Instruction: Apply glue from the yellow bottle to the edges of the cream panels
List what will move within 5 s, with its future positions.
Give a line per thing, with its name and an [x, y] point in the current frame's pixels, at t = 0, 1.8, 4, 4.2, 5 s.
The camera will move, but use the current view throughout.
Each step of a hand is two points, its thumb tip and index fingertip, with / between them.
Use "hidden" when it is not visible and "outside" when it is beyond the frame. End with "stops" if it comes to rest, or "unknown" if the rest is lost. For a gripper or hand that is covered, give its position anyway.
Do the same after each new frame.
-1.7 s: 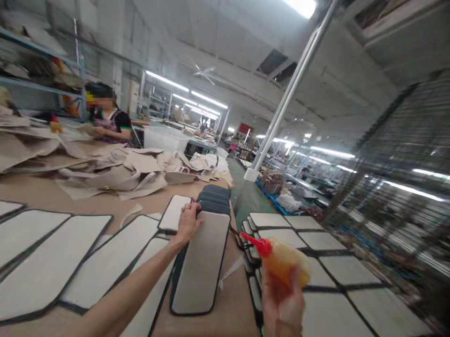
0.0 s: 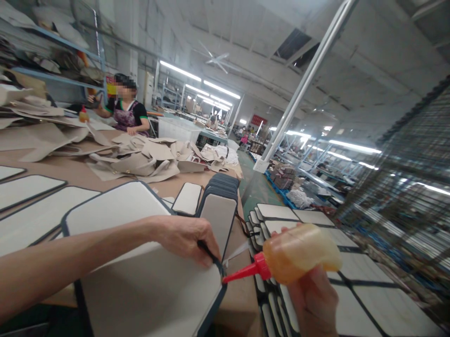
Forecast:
yellow glue bottle with red nozzle: [295, 255] hidden [260, 278] [266, 266] [284, 232]
cream panel with dark border: [141, 276] [123, 271] [157, 262] [173, 257] [186, 271]
left hand: [213, 271]/[215, 280] [205, 236]/[197, 240] [197, 200]/[188, 200] [193, 196]/[183, 198] [182, 244]/[185, 225]

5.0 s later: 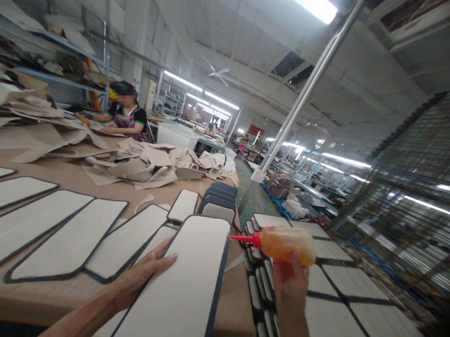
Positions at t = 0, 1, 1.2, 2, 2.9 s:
yellow glue bottle with red nozzle: [284, 245] [279, 249] [277, 249] [279, 247] [273, 262]
cream panel with dark border: [183, 286] [183, 280] [181, 279] [182, 278] [176, 279]
left hand: [181, 257]/[183, 236] [192, 235]/[193, 222] [193, 233]/[195, 219] [192, 233]/[193, 217] [192, 228]/[193, 216]
right hand: [296, 246]/[295, 234] [289, 251]/[289, 234] [288, 252]/[287, 236] [287, 247]/[287, 238] [283, 264]/[281, 246]

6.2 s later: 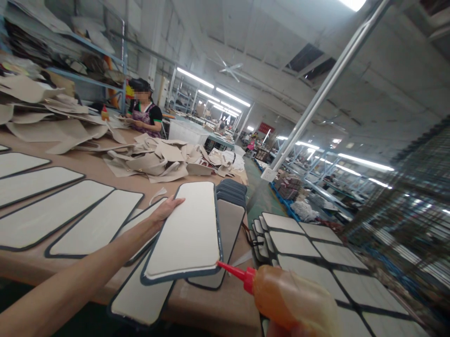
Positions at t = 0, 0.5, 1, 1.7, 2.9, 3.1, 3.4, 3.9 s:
yellow glue bottle with red nozzle: hidden hidden hidden [301, 237] [290, 242] [288, 239] [285, 238] [269, 281]
cream panel with dark border: [187, 231] [192, 226] [196, 231] [188, 252] [181, 253] [181, 253] [183, 254] [181, 250]
left hand: [187, 200]/[185, 196] [185, 201]/[183, 197] [189, 197]/[185, 192] [205, 212]/[204, 198] [203, 211]/[206, 199] [204, 211]/[206, 199] [205, 211]/[206, 199] [196, 205]/[197, 196]

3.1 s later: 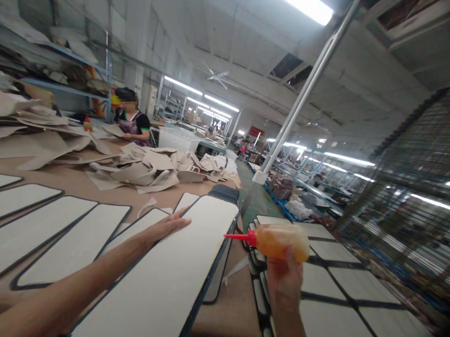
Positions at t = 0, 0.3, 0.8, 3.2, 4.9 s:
yellow glue bottle with red nozzle: [279, 242] [276, 242] [264, 288] [231, 269] [296, 271]
cream panel with dark border: [170, 269] [172, 269] [170, 265] [206, 229] hidden
left hand: [193, 221]/[196, 207] [194, 221]/[196, 207] [185, 215]/[186, 204] [189, 218]/[185, 217] unknown
right hand: [292, 241]/[289, 234] [286, 243]/[286, 236] [280, 285]/[275, 264] [249, 274]/[240, 263] [311, 269]/[305, 254]

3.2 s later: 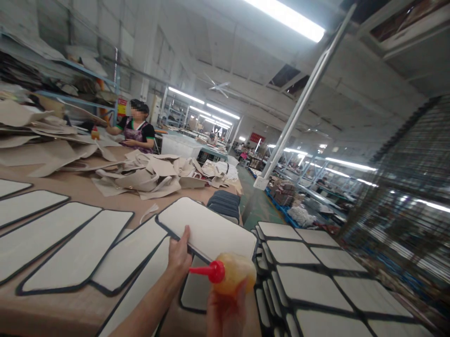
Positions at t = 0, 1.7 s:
yellow glue bottle with red nozzle: [232, 274] [296, 275]
right hand: [249, 279]/[240, 268] [309, 273]/[304, 259]

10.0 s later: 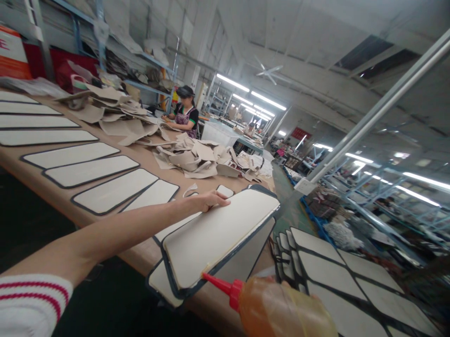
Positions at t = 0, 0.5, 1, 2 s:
yellow glue bottle with red nozzle: [281, 313] [331, 310] [392, 306] [368, 310]
cream panel with dark border: [219, 234] [219, 226] [201, 234] [200, 239]
left hand: [237, 207]/[233, 204] [233, 199]/[228, 196] [225, 207]/[225, 200] [225, 208]/[225, 203]

